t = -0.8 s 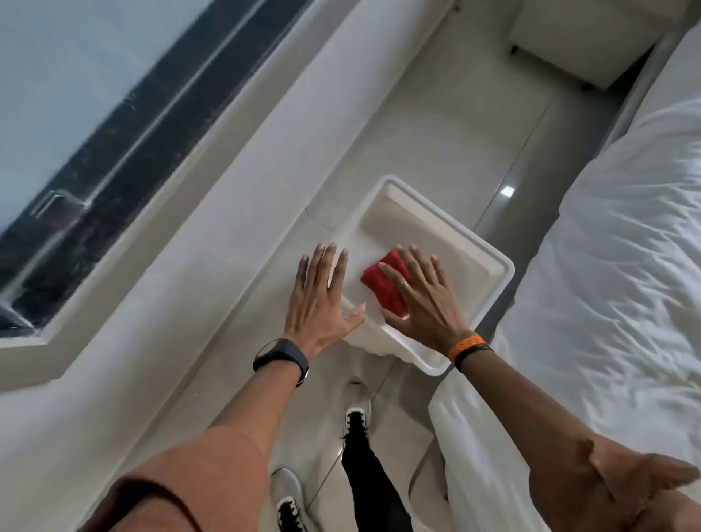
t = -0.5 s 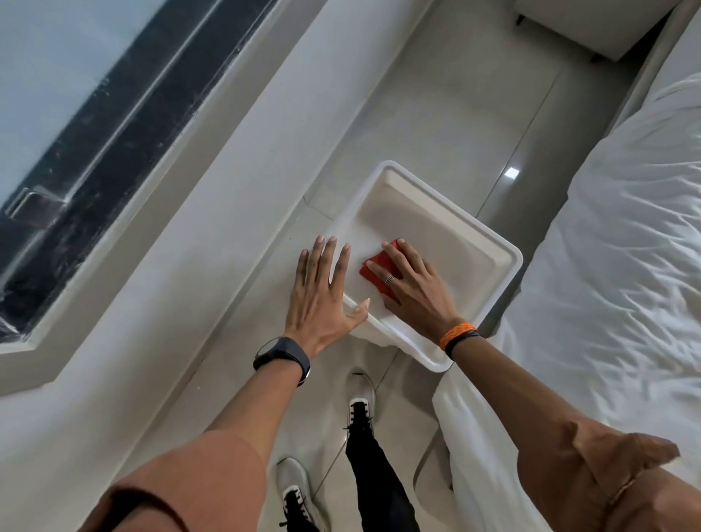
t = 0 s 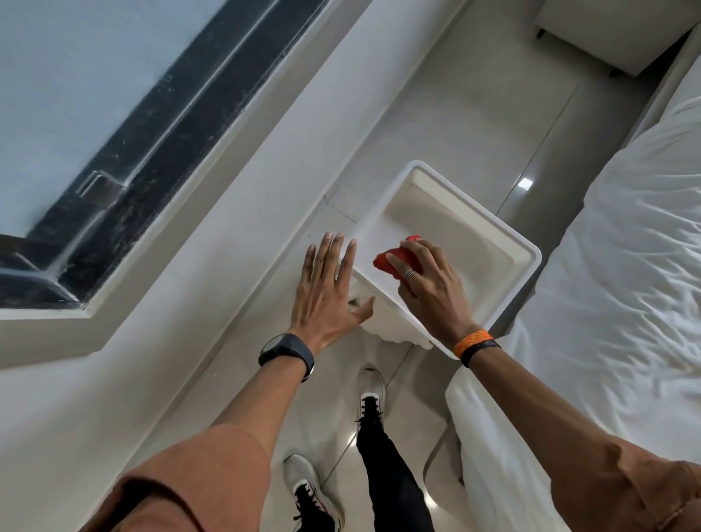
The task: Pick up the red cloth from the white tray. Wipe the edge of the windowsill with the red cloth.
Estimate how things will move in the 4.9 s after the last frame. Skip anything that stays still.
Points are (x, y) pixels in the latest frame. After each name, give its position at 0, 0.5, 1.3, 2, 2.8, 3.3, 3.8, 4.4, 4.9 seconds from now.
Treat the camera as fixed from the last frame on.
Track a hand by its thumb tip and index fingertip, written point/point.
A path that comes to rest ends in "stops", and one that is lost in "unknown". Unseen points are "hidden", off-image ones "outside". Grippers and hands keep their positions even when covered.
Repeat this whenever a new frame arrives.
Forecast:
red cloth: (398, 259) (247, 380) (221, 352) (234, 347) (207, 382) (210, 369) (195, 393) (194, 401) (202, 403)
left hand: (372, 295)/(347, 241) (214, 418)/(190, 369) (197, 405)/(187, 377) (194, 397)/(187, 377) (184, 408)/(179, 387) (184, 409)/(179, 387) (182, 411)/(179, 388) (183, 411)/(180, 387) (176, 409)/(178, 387)
right hand: (411, 281)/(399, 256) (259, 394)/(247, 373) (226, 361)/(223, 349) (229, 351)/(231, 344) (202, 394)/(198, 388) (210, 374)/(210, 371) (193, 403)/(192, 395) (187, 410)/(185, 404) (201, 397)/(193, 400)

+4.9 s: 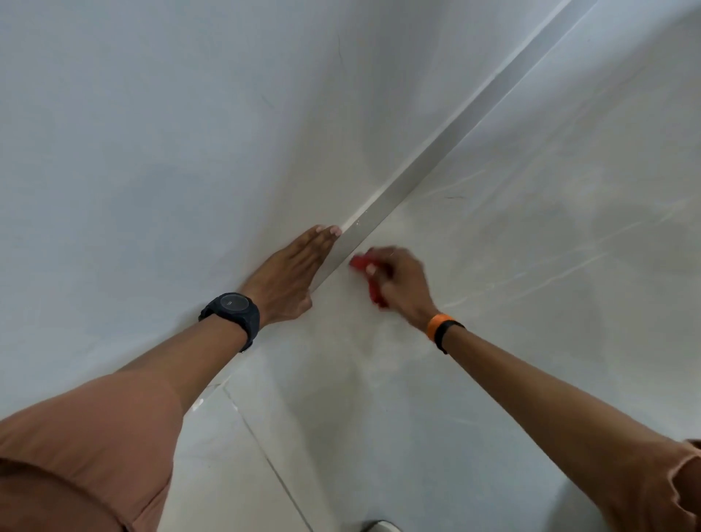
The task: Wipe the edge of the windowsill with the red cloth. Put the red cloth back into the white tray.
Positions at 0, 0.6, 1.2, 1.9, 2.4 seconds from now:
red cloth: (370, 277) (390, 192) (380, 264) hidden hidden
left hand: (317, 282)/(332, 228) (317, 293)/(324, 231) (315, 306)/(318, 233) unknown
right hand: (369, 265)/(356, 264) (410, 182)/(411, 175) (379, 240)/(383, 242) unknown

